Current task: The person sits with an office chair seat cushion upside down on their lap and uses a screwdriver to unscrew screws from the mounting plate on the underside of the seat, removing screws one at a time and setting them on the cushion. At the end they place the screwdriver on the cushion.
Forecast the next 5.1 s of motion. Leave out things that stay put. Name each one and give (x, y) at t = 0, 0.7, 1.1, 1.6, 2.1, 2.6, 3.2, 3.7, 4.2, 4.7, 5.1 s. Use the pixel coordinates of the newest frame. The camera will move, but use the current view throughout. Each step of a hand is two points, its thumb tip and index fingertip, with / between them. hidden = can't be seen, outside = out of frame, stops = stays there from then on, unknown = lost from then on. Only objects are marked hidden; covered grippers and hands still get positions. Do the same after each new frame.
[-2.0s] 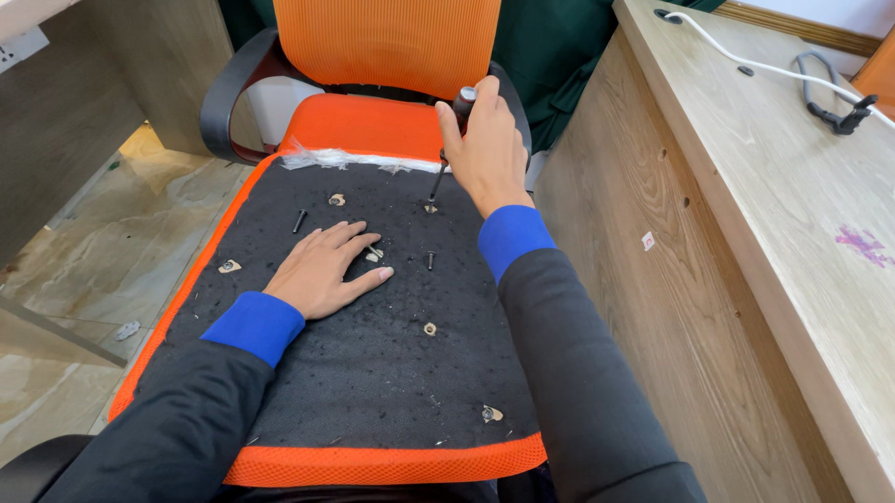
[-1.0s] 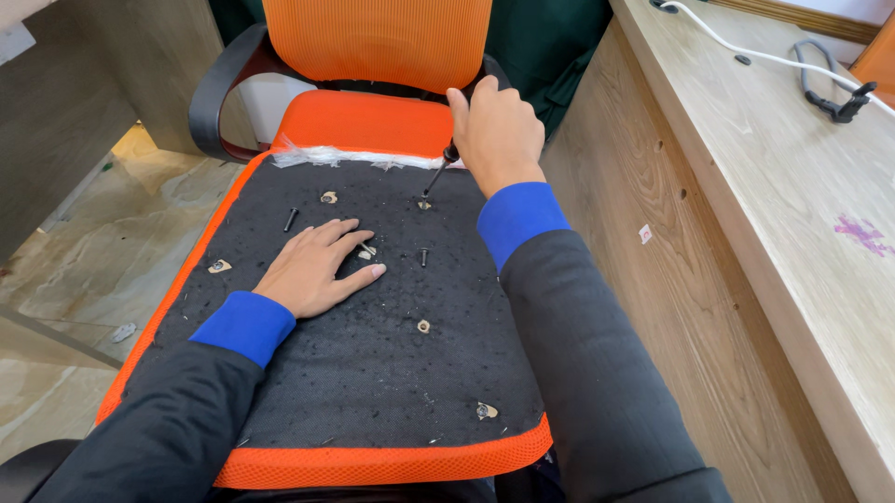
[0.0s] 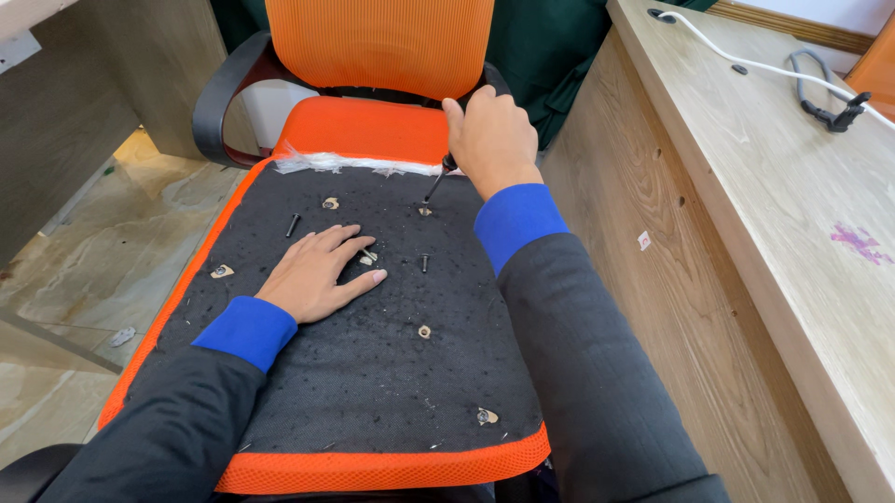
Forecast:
black and red screwdriver: (452, 155) (436, 161) (434, 159) (435, 162) (437, 162) (432, 167) (443, 168) (441, 162) stops
right hand: (447, 108)/(479, 109) (430, 117)/(455, 88) (431, 119)/(453, 85) (430, 129)/(446, 98) (444, 131)/(448, 89) (430, 133)/(439, 90) (441, 119)/(462, 123) (432, 137)/(463, 89) (429, 89)/(445, 95) (462, 110)/(440, 121) (455, 108)/(449, 116)

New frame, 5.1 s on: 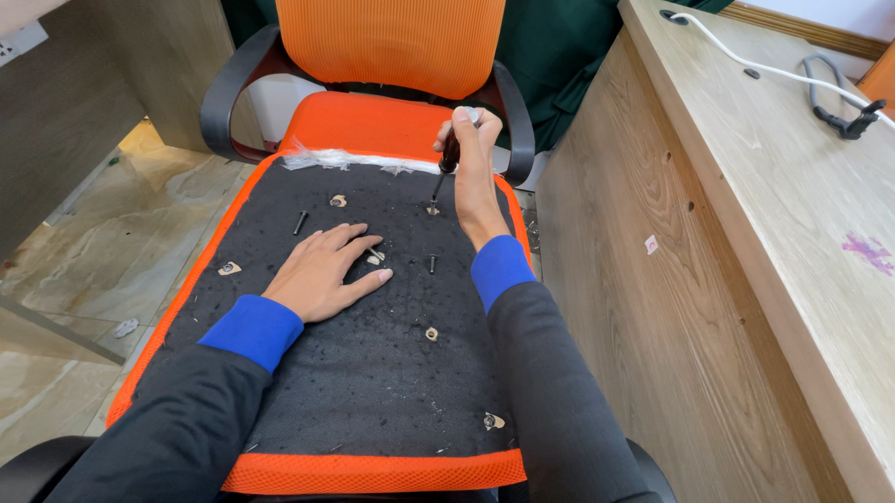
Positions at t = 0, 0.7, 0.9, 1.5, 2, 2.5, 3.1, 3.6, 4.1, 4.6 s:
right hand: (468, 108)/(460, 116) (487, 98)/(459, 110) (492, 85)/(455, 105) (456, 88)/(447, 99) (476, 87)/(455, 98) (494, 88)/(453, 110) (507, 87)/(464, 115) (490, 97)/(465, 112) (482, 115)/(452, 123) (485, 106)/(457, 123)

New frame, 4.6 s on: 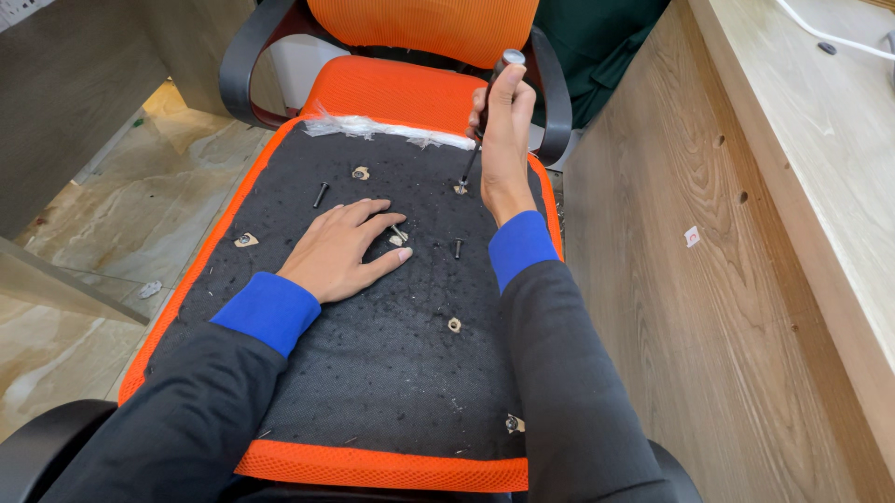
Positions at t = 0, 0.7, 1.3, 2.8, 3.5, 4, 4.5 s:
black and red screwdriver: (485, 119) (498, 127) (432, 182) (422, 247) (485, 231) (480, 218) (453, 220)
left hand: (403, 255)/(397, 218) (404, 256)/(398, 220) (398, 247)/(394, 218) (394, 251)/(394, 224) (397, 255)/(398, 220) (402, 263)/(395, 215) (401, 286)/(391, 222)
right hand: (527, 74)/(492, 94) (514, 68)/(503, 94) (468, 129)/(444, 150) (398, 222)/(393, 207) (516, 172)/(498, 162) (552, 167)/(505, 157) (482, 165)/(454, 151)

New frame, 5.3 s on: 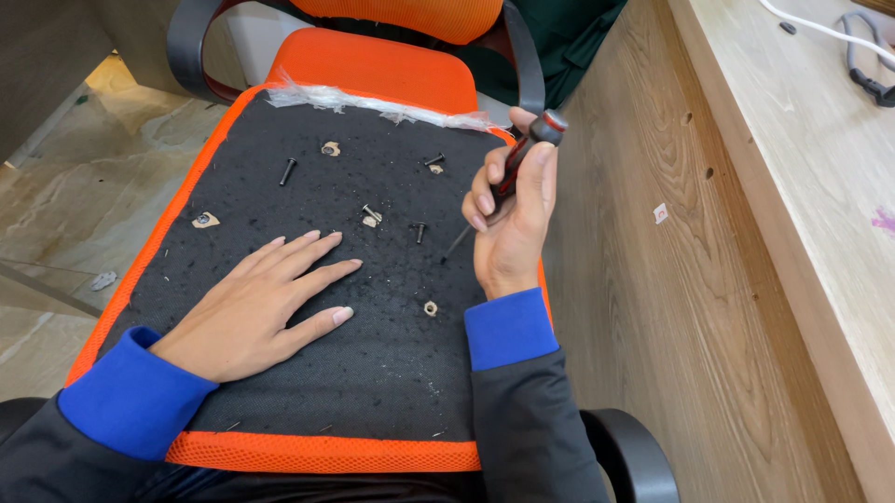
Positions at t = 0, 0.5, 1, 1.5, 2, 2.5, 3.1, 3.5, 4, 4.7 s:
black and red screwdriver: (501, 193) (497, 216) (439, 214) (377, 180) (230, 118) (254, 121) (216, 129) (210, 131) (196, 125) (196, 122)
left hand: (343, 317)/(353, 263) (326, 308)/(322, 245) (253, 288)/(228, 225) (239, 254)/(192, 206) (241, 258)/(214, 211) (238, 252)/(215, 205) (238, 253)/(211, 205) (237, 255)/(209, 206) (236, 255)/(206, 207) (221, 245)/(196, 198)
right hand: (556, 148)/(517, 116) (565, 170)/(507, 149) (499, 167)/(454, 140) (420, 129)/(388, 103) (257, 63)/(233, 33) (261, 84)/(253, 63) (222, 88)/(199, 57) (216, 95)/(192, 62) (193, 90)/(167, 65) (186, 79)/(183, 73)

